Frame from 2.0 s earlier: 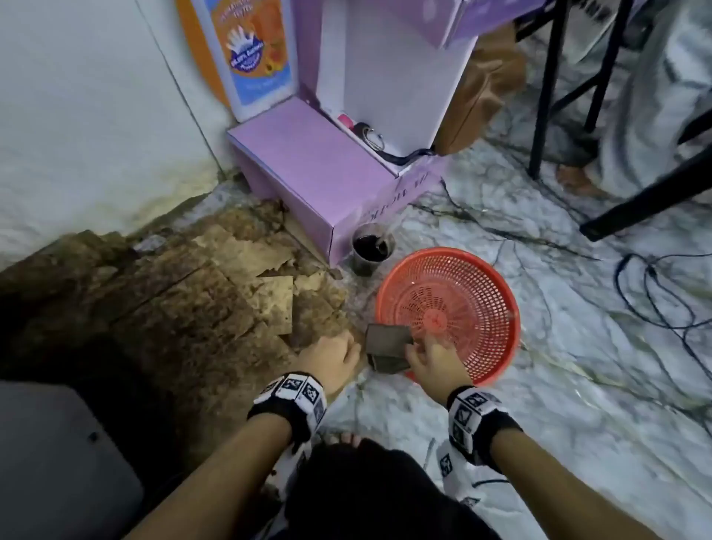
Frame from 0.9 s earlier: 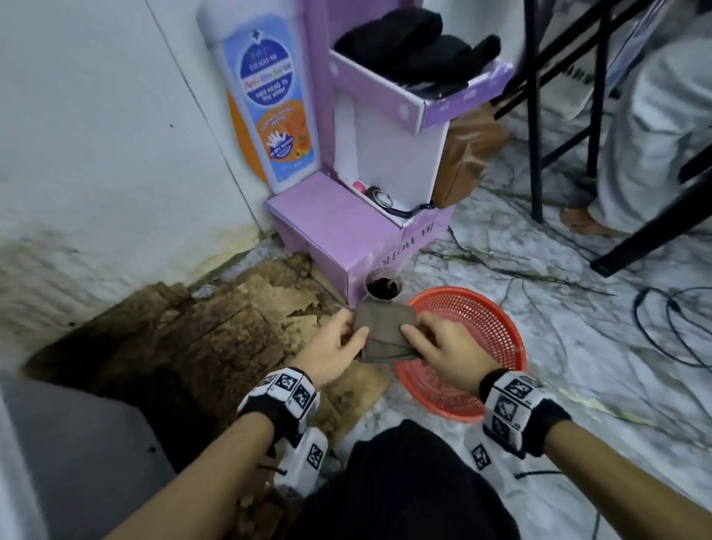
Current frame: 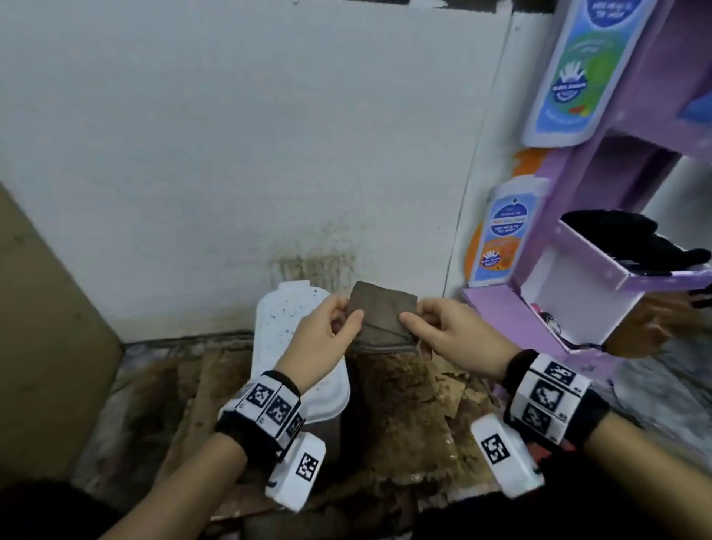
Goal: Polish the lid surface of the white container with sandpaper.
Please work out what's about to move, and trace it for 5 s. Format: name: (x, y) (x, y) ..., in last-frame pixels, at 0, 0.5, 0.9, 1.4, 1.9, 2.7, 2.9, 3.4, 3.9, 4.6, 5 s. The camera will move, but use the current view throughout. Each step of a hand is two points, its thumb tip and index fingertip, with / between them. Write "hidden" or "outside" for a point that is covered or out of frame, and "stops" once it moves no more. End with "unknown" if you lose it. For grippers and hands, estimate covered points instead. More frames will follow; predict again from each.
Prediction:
folded gray-brown sandpaper: (382, 315) (310, 358) (316, 375) (296, 377) (299, 349) (301, 340) (301, 357) (306, 387) (287, 390) (296, 389) (312, 384)
left hand: (366, 306)/(362, 316) (293, 353)/(286, 356) (304, 359)/(294, 362) (277, 371)/(240, 349) (290, 417)/(257, 350) (295, 420)/(260, 354) (295, 422)/(256, 356) (294, 421)/(265, 359) stops
right hand: (402, 315)/(423, 333) (325, 358)/(343, 376) (326, 381)/(345, 398) (302, 390)/(299, 352) (304, 357)/(306, 327) (303, 346)/(309, 319) (308, 366)/(313, 334) (316, 403)/(306, 365) (297, 407)/(284, 368) (306, 407)/(291, 369) (321, 399)/(317, 361)

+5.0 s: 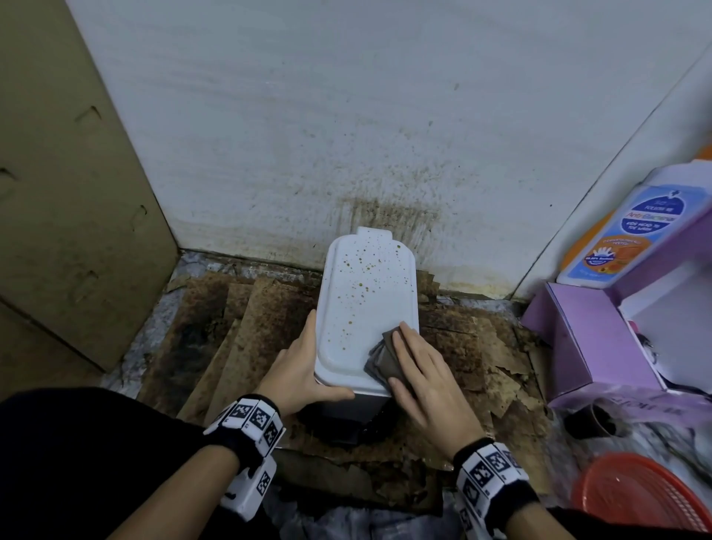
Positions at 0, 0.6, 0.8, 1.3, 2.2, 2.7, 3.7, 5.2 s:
folded gray-brown sandpaper: (386, 357) (383, 301) (384, 328) (387, 304) (392, 342) (396, 293) (390, 249) (393, 251)
left hand: (356, 392)/(333, 309) (360, 392)/(335, 308) (359, 393)/(335, 306) (360, 388)/(332, 302) (359, 389)/(331, 301) (359, 389)/(328, 301) (358, 384)/(321, 300) (365, 379)/(328, 294)
right hand: (393, 378)/(397, 333) (386, 307)/(398, 276) (389, 339)/(403, 304) (388, 309)/(403, 277) (393, 345)/(420, 313) (393, 300)/(420, 269) (392, 262)/(396, 235) (394, 268)/(395, 240)

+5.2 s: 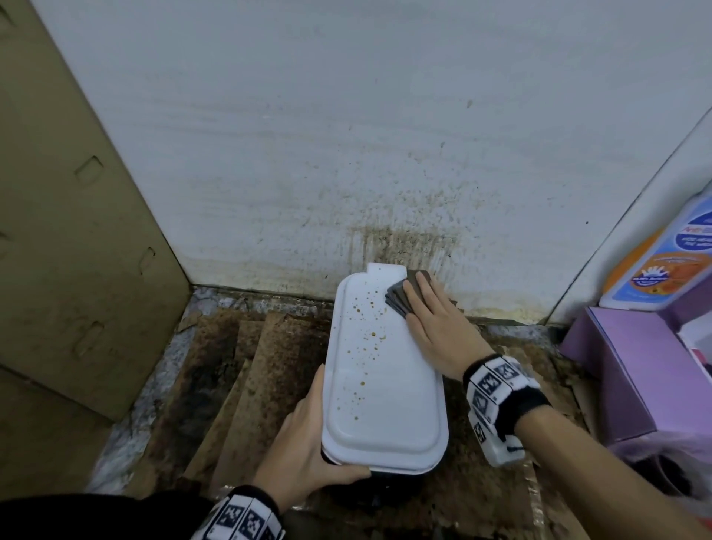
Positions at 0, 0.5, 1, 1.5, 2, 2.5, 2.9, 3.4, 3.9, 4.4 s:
folded gray-brown sandpaper: (407, 294) (405, 320) (393, 274) (410, 349) (406, 347) (392, 281) (400, 330) (396, 359) (399, 321) (386, 400)
right hand: (409, 314)/(410, 280) (409, 343)/(407, 302) (398, 287)/(396, 260) (415, 379)/(415, 338) (408, 366)/(415, 318) (396, 285)/(394, 259) (404, 344)/(403, 305) (402, 376)/(401, 331) (401, 334)/(402, 300) (391, 428)/(390, 377)

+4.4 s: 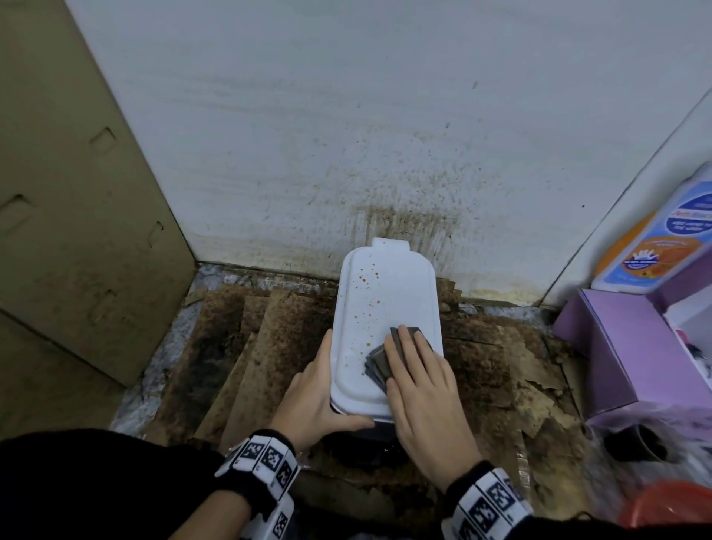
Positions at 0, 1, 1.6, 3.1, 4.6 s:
folded gray-brown sandpaper: (390, 357) (374, 371) (372, 342) (364, 294) (357, 305)
left hand: (380, 419)/(349, 324) (376, 385)/(360, 343) (392, 360)/(369, 324) (381, 313)/(362, 272) (363, 303)/(344, 298)
right hand: (395, 381)/(394, 337) (416, 358)/(438, 323) (420, 361)/(440, 325) (417, 357)/(439, 323) (417, 355)/(440, 321)

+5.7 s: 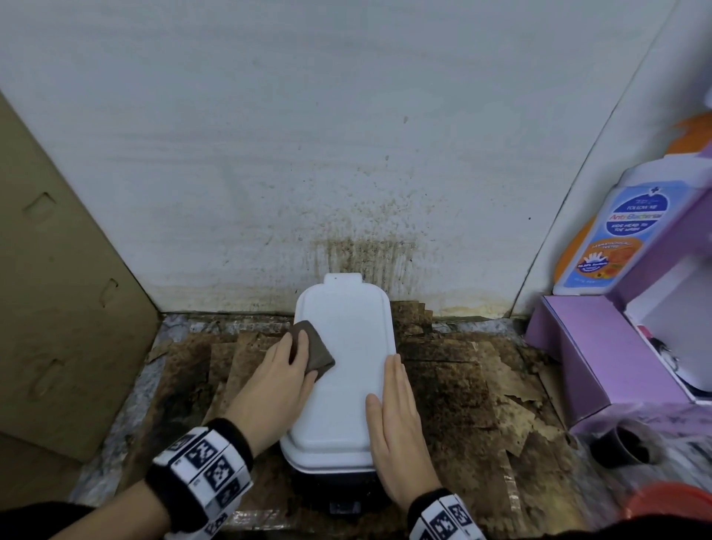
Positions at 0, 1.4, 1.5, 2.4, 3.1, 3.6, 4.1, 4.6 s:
folded gray-brown sandpaper: (309, 349) (323, 307) (324, 327) (327, 288) (317, 375) (325, 358) (345, 299) (341, 375)
left hand: (314, 370)/(301, 334) (329, 326)/(332, 293) (329, 349)/(334, 310) (332, 301)/(334, 274) (327, 411)/(334, 358) (333, 381)/(342, 341) (351, 315)/(355, 288) (359, 414)/(361, 362)

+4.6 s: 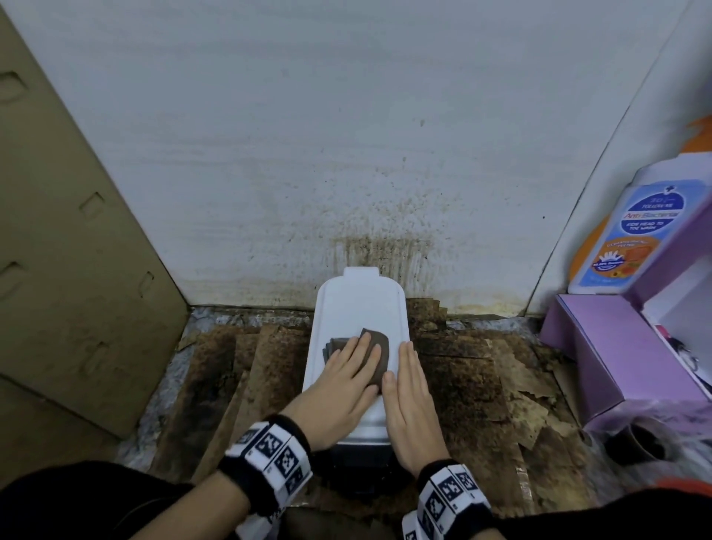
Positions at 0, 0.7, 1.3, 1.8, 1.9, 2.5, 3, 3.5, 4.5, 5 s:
folded gray-brown sandpaper: (360, 355) (354, 373) (373, 364) (373, 358) (374, 355) (378, 301) (381, 320) (378, 349) (378, 398) (385, 395)
left hand: (377, 389)/(379, 345) (322, 374)/(323, 343) (323, 375)/(322, 344) (322, 375)/(324, 346) (324, 375)/(328, 345) stops
right hand: (387, 376)/(403, 343) (348, 387)/(352, 353) (370, 370)/(378, 339) (352, 375)/(393, 346) (362, 372)/(394, 340) (370, 313)/(396, 274) (370, 340)/(395, 288) (362, 365)/(402, 315) (370, 417)/(403, 372) (390, 417)/(406, 365)

